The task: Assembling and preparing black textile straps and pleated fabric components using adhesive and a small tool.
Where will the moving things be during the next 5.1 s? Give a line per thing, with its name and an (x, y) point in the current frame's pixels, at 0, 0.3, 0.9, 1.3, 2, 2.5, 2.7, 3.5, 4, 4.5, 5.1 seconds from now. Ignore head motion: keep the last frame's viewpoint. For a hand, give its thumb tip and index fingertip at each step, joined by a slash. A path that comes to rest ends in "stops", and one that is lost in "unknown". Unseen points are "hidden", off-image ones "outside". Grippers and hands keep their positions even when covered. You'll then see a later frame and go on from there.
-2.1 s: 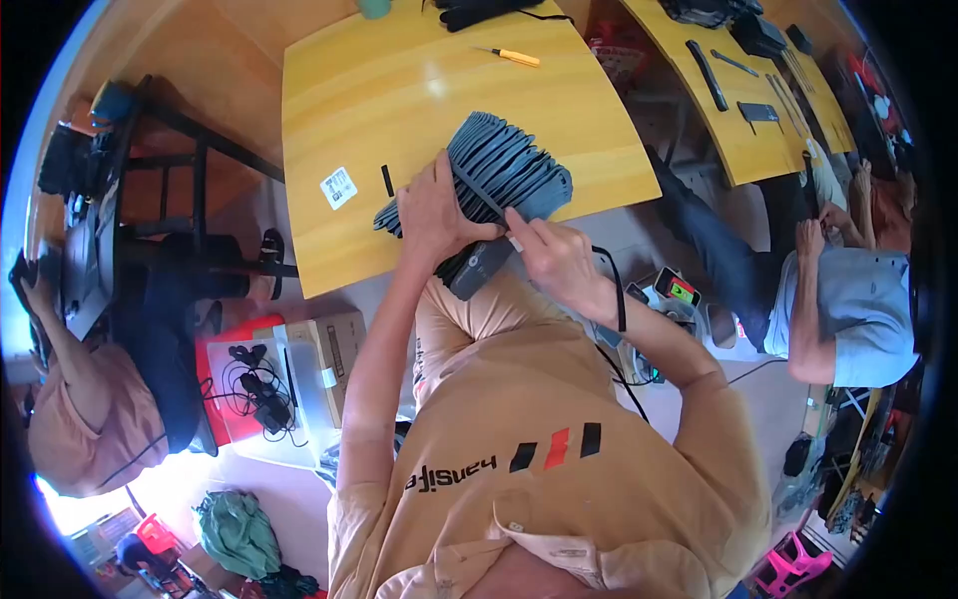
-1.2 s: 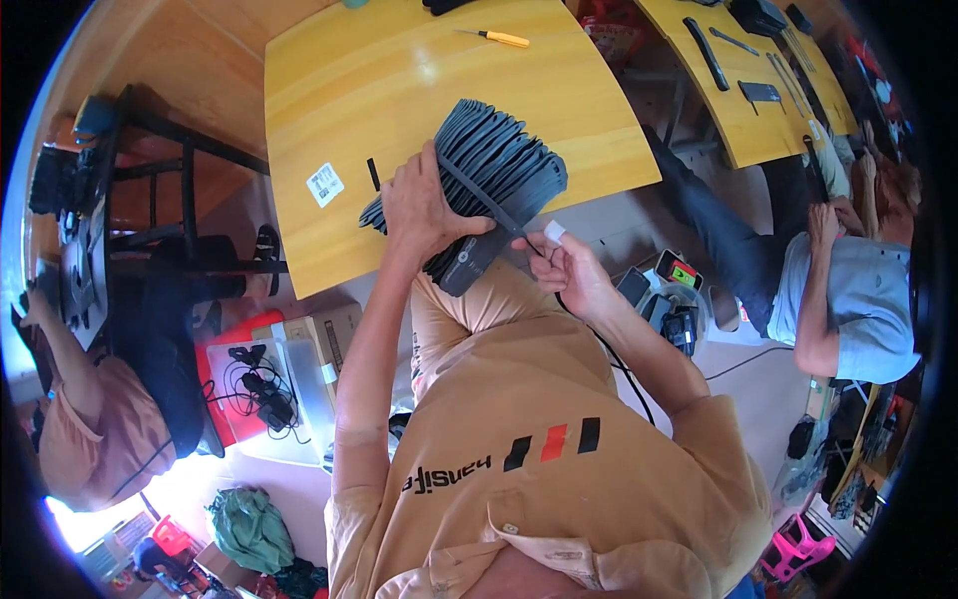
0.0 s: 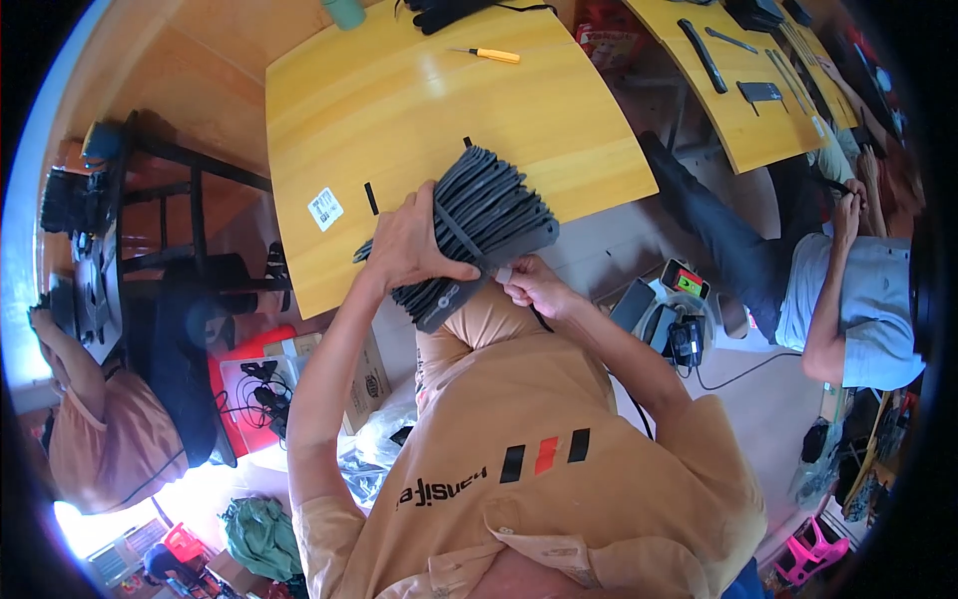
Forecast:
stack of grey and black fabric pieces: (472, 228) (482, 275) (418, 275) (447, 265) (452, 214) (469, 210) (455, 204) (455, 192) (461, 204) (452, 203) (453, 219)
left hand: (470, 270)/(429, 183) (464, 322)/(442, 220) (394, 328)/(423, 283) (419, 328)/(432, 255) (415, 226)/(445, 206) (427, 221)/(417, 186) (417, 225)/(405, 199) (477, 225)/(431, 188) (457, 218)/(432, 189) (465, 218)/(417, 193) (445, 211)/(416, 184)
right hand: (496, 275)/(498, 280) (513, 320)/(513, 315) (459, 305)/(487, 220) (487, 309)/(485, 196) (478, 213)/(482, 189) (459, 203)/(516, 184) (439, 211)/(500, 174) (450, 214)/(492, 186) (447, 198)/(495, 181) (461, 185)/(494, 185) (472, 183)/(485, 190)

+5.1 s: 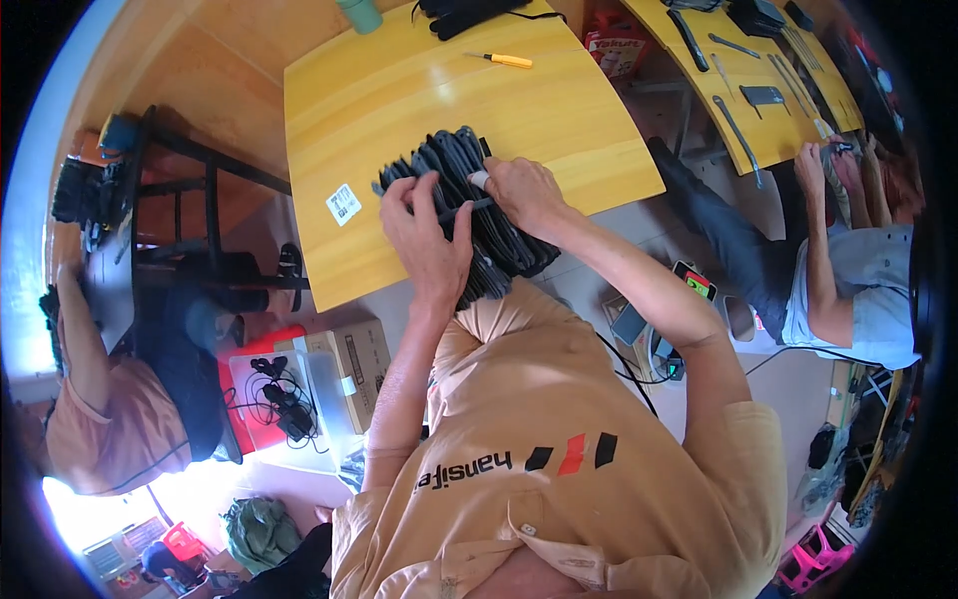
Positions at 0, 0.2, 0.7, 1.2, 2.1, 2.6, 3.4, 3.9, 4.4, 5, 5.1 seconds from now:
stack of grey and black fabric pieces: (469, 213) (466, 232) (468, 239) (472, 237) (472, 245) (474, 247) (467, 247) (462, 235) (458, 195) (463, 241) (462, 246)
left hand: (462, 203)/(435, 177) (486, 214)/(479, 202) (484, 212)/(478, 211) (480, 204)/(489, 194) (478, 193)/(476, 193) (480, 189)/(478, 190) (480, 186)/(478, 184) (466, 177)/(463, 175) (447, 187)/(439, 167) (450, 265)/(447, 265) (455, 276)/(451, 275)
right hand: (487, 179)/(499, 187) (483, 179)/(481, 172) (479, 170)/(474, 171) (487, 172)/(471, 179) (491, 293)/(495, 201) (485, 286)/(492, 198) (484, 283)/(487, 204) (487, 280)/(480, 195) (492, 221)/(457, 188) (492, 290)/(467, 267) (496, 304)/(471, 279)

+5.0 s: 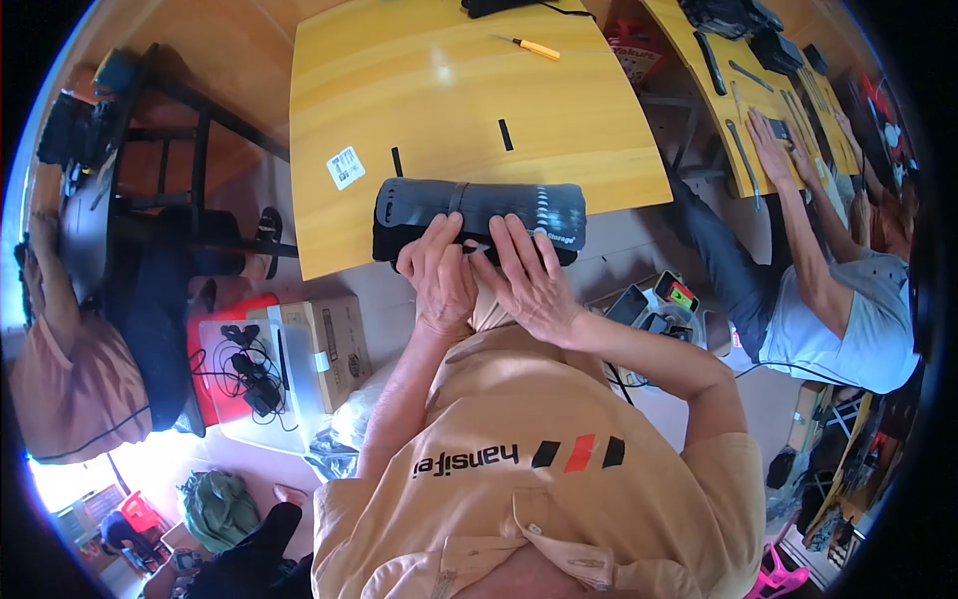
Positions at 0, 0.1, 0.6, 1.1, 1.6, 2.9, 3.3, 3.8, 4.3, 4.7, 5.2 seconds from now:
stack of grey and black fabric pieces: (476, 220) (475, 225) (474, 233) (478, 207) (471, 187) (468, 164) (466, 165) (483, 170) (489, 162) (494, 160) (499, 158)
thin tied bundle of grey and black fabric pieces: hidden hidden hidden hidden hidden (465, 146) (463, 145) (467, 123) (474, 112) (479, 104) (488, 94)
left hand: (459, 244)/(459, 243) (463, 255)/(461, 254) (464, 270)/(468, 268) (478, 248)/(479, 238) (465, 215)/(470, 190) (466, 214)/(456, 174) (464, 202)/(455, 173) (468, 209)/(454, 167) (473, 203)/(478, 130) (476, 195)/(487, 127) (477, 197)/(487, 128)
right hand: (498, 275)/(477, 247) (502, 290)/(481, 261) (516, 261)/(481, 203) (528, 224)/(484, 180) (522, 218)/(483, 161) (513, 170)/(486, 123) (515, 159)/(492, 132) (517, 120)/(507, 115) (515, 111)/(502, 103) (517, 99)/(506, 91) (501, 91)/(504, 97)

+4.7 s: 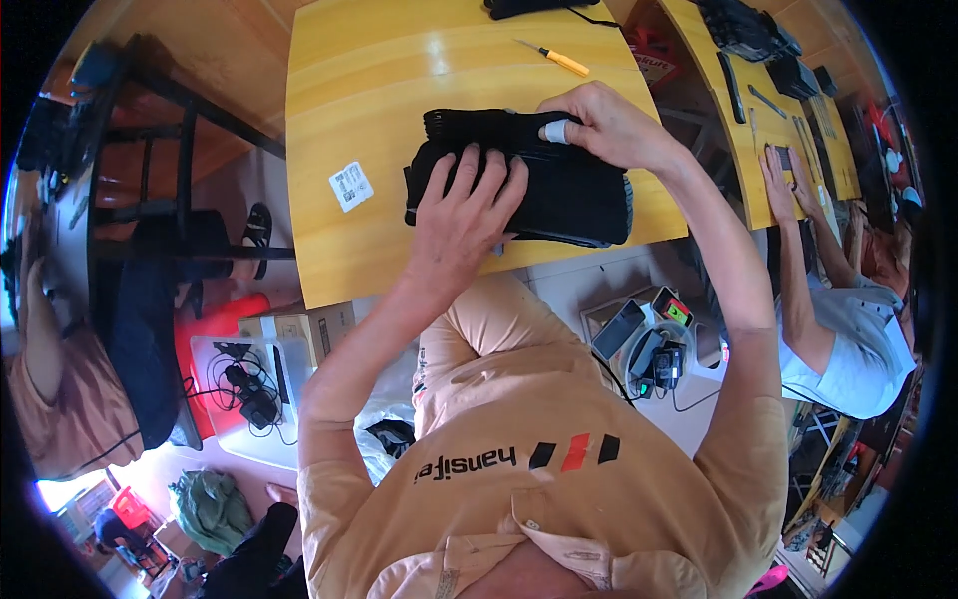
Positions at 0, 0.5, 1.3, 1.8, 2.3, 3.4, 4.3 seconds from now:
stack of grey and black fabric pieces: (524, 198) (528, 195) (530, 194) (538, 197) (539, 197) (550, 200) (547, 201)
thin tied bundle of grey and black fabric pieces: (509, 130) (522, 122) (532, 129) (531, 142) (539, 132) (542, 137) (563, 140)
left hand: (499, 230)/(521, 164) (499, 232)/(520, 163) (503, 233)/(530, 164) (511, 232)/(534, 168) (513, 224)/(535, 164) (521, 234)/(541, 162) (522, 228)/(546, 164)
right hand: (553, 130)/(539, 118) (538, 121)/(538, 126) (492, 125)/(505, 108) (470, 133)/(465, 109) (474, 118)/(481, 119) (471, 132)/(461, 124) (500, 100)/(490, 97)

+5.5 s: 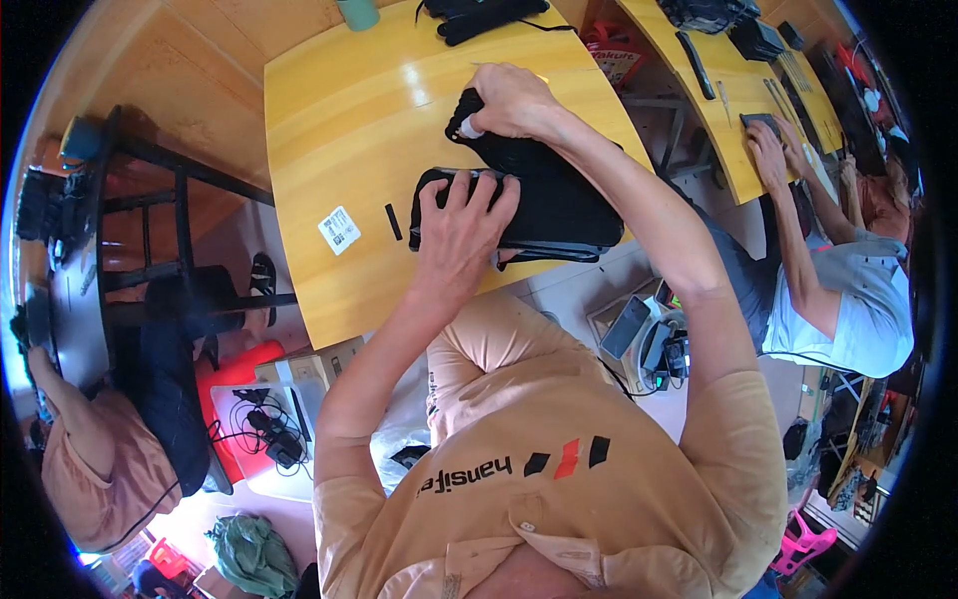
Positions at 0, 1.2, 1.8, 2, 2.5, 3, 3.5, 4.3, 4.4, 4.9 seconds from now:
thin tied bundle of grey and black fabric pieces: (524, 154) (534, 139) (552, 120) (559, 118) (555, 111) (545, 112) (521, 123) (515, 179) (517, 178) (521, 185)
left hand: (503, 246)/(511, 180) (506, 245)/(514, 179) (507, 245)/(510, 182) (508, 241)/(511, 179) (509, 241)/(512, 178) (503, 243)/(528, 176) (509, 236)/(534, 171) (523, 240)/(513, 186) (525, 239)/(511, 187) (528, 238)/(489, 183)
right hand: (471, 127)/(477, 107) (529, 107)/(518, 89) (560, 129)/(559, 113) (562, 127)/(563, 114) (553, 118)/(556, 110) (576, 133)/(568, 119) (560, 112)/(547, 103) (590, 191)/(568, 169) (591, 193)/(567, 172) (591, 198)/(563, 182)

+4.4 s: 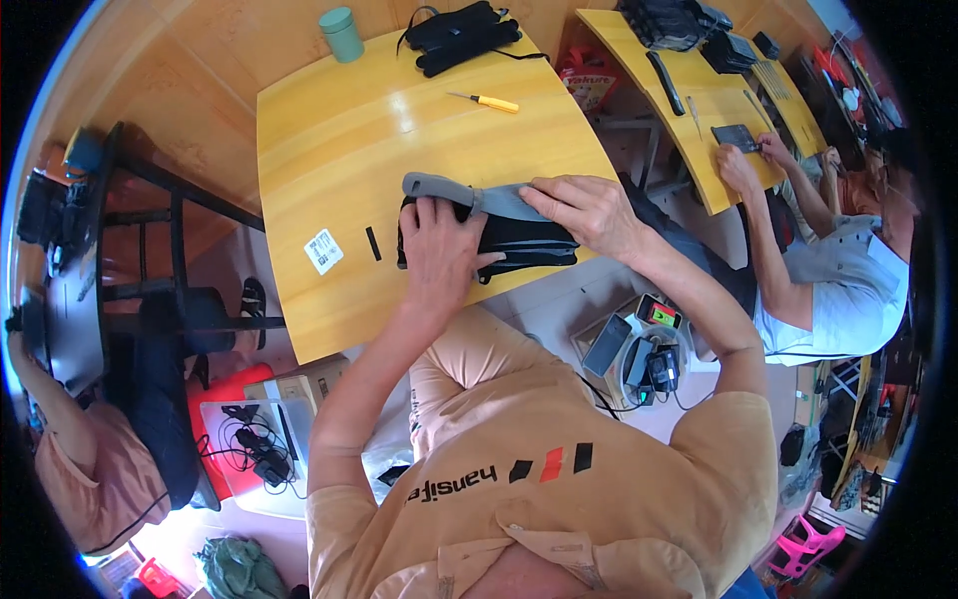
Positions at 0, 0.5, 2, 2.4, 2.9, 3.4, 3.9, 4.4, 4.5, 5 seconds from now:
stack of grey and black fabric pieces: (491, 240) (489, 241) (496, 217) (492, 214) (496, 213) (493, 207) (493, 210) stops
left hand: (494, 257)/(479, 208) (497, 256)/(458, 205) (474, 236)/(472, 180) (477, 254)/(478, 193) (465, 231)/(474, 191) (465, 237)/(472, 194) (461, 243)/(474, 206) stops
right hand: (554, 210)/(529, 191) (555, 215)/(526, 201) (550, 238)/(520, 186) (549, 235)/(522, 189) (555, 246)/(522, 188) (483, 258)/(483, 237) (500, 242)/(493, 238) (496, 215)/(497, 208) (494, 216)/(494, 209) (495, 211)/(495, 199)

